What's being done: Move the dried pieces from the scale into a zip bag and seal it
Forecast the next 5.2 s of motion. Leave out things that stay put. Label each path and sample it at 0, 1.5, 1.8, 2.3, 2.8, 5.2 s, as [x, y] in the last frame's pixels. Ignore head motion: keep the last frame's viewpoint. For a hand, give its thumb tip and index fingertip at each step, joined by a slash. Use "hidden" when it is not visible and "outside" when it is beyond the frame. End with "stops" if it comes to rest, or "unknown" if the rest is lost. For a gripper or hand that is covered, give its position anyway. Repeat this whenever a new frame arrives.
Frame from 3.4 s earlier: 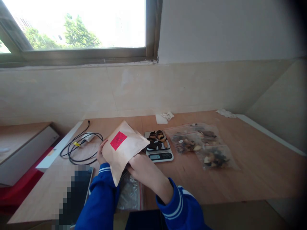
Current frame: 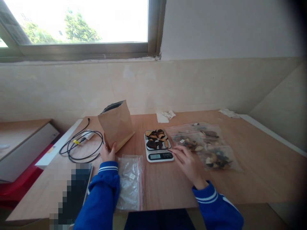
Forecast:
brown paper pouch with red label: [117, 127] [122, 132] stops
clear zip bag with red seal: [130, 182] [130, 182] [137, 181] [148, 173] [150, 158] [136, 149]
flat brown dried slice: [171, 150] [187, 162] stops
left hand: [116, 143]/[110, 141] [139, 185]/[138, 175] [135, 176]/[137, 169] [142, 167]/[144, 155] [140, 151]/[139, 142] [127, 145]/[128, 143]
right hand: [175, 154]/[170, 150] [194, 175]/[186, 169] [161, 182]/[154, 178] [146, 163]/[143, 165] [145, 149]/[139, 151] [152, 147]/[149, 140]

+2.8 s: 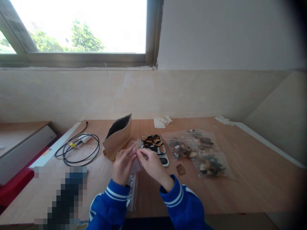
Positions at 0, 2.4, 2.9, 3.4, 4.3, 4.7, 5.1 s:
pile of dark and tan dried pieces: [153, 142] [151, 142] [151, 143] [151, 142] [145, 146] [148, 141] [151, 139]
left hand: [135, 156]/[134, 146] [123, 149]/[124, 147] [122, 149]/[123, 147] unknown
right hand: [139, 153]/[134, 155] [147, 152]/[145, 145] [152, 152]/[148, 148] [160, 144]/[156, 140] [142, 151]/[141, 144] [149, 141]/[145, 137] [143, 144]/[143, 138]

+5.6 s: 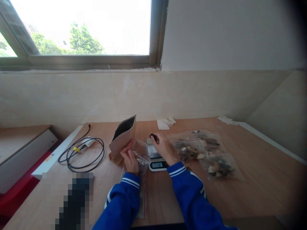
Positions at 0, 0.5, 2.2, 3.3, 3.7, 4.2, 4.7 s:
clear zip bag with red seal: [140, 157] [143, 161] [144, 160] [154, 158] [161, 165] [165, 160] [160, 168]
pile of dark and tan dried pieces: [155, 139] [145, 150] hidden [154, 161] [160, 167] [165, 165] [159, 170]
right hand: [152, 137]/[151, 138] [138, 144]/[141, 148] [147, 151]/[144, 145] [164, 157]/[165, 148] [177, 158]/[168, 158] [180, 151]/[170, 146] [181, 156]/[172, 158]

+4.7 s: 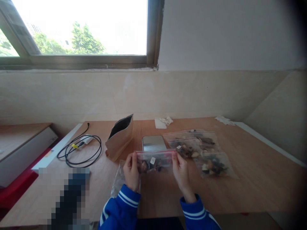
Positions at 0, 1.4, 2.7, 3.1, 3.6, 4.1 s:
pile of dark and tan dried pieces: [152, 166] [154, 172] [155, 171] stops
left hand: [136, 154]/[139, 158] [138, 158]/[140, 158] [142, 159]/[143, 161] [141, 159]/[144, 160] [142, 159]/[143, 159] [147, 159]/[146, 159]
right hand: [173, 153]/[165, 156] [175, 161]/[167, 163] [172, 161]/[169, 160] [176, 160]/[171, 164] [174, 161]/[169, 160] [173, 160]/[170, 158]

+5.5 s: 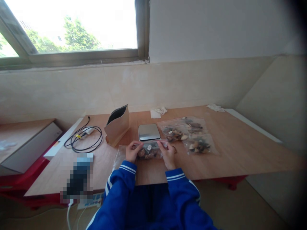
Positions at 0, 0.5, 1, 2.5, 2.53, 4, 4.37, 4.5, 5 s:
clear zip bag with red seal: [150, 151] [151, 149] [152, 152] [152, 156] [152, 156] [151, 155] [150, 155] [151, 152] [176, 133]
pile of dark and tan dried pieces: [149, 153] [151, 151] [152, 154] [152, 158] [152, 158] [151, 157] [150, 158] [151, 156] [177, 137]
left hand: [143, 144]/[142, 144] [144, 143]/[143, 142] [144, 145]/[144, 145] [149, 151]/[148, 150] [149, 151]/[148, 150] [146, 147]/[146, 148] [130, 143]/[144, 149] [128, 143]/[145, 147] [117, 145]/[130, 142]
right hand: [159, 142]/[158, 141] [161, 140]/[160, 139] [162, 143]/[160, 142] [155, 151]/[155, 151] [155, 151]/[155, 151] [160, 144]/[155, 148] [165, 141]/[162, 141] unknown

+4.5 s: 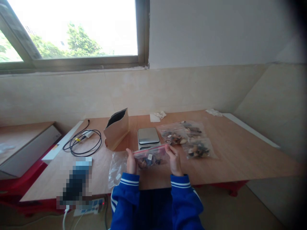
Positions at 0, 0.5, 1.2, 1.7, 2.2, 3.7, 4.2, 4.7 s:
brown paper pouch with red label: [117, 130] [117, 130] [116, 130] [120, 131] [123, 137] [128, 147] [128, 143] [127, 139]
clear zip bag with red seal: [151, 157] [175, 137] stops
pile of dark and tan dried pieces: [150, 160] [177, 142] stops
flat brown dried slice: [173, 155] [173, 155] [171, 153] [160, 141] hidden [150, 135] [150, 135] hidden
small handful of dried pieces: hidden hidden hidden hidden hidden hidden [132, 150] [136, 142]
left hand: [127, 148]/[144, 152] [116, 150]/[130, 146] [120, 145]/[104, 138] [114, 143]/[111, 138] [113, 144]/[112, 140] [114, 144]/[111, 137] unknown

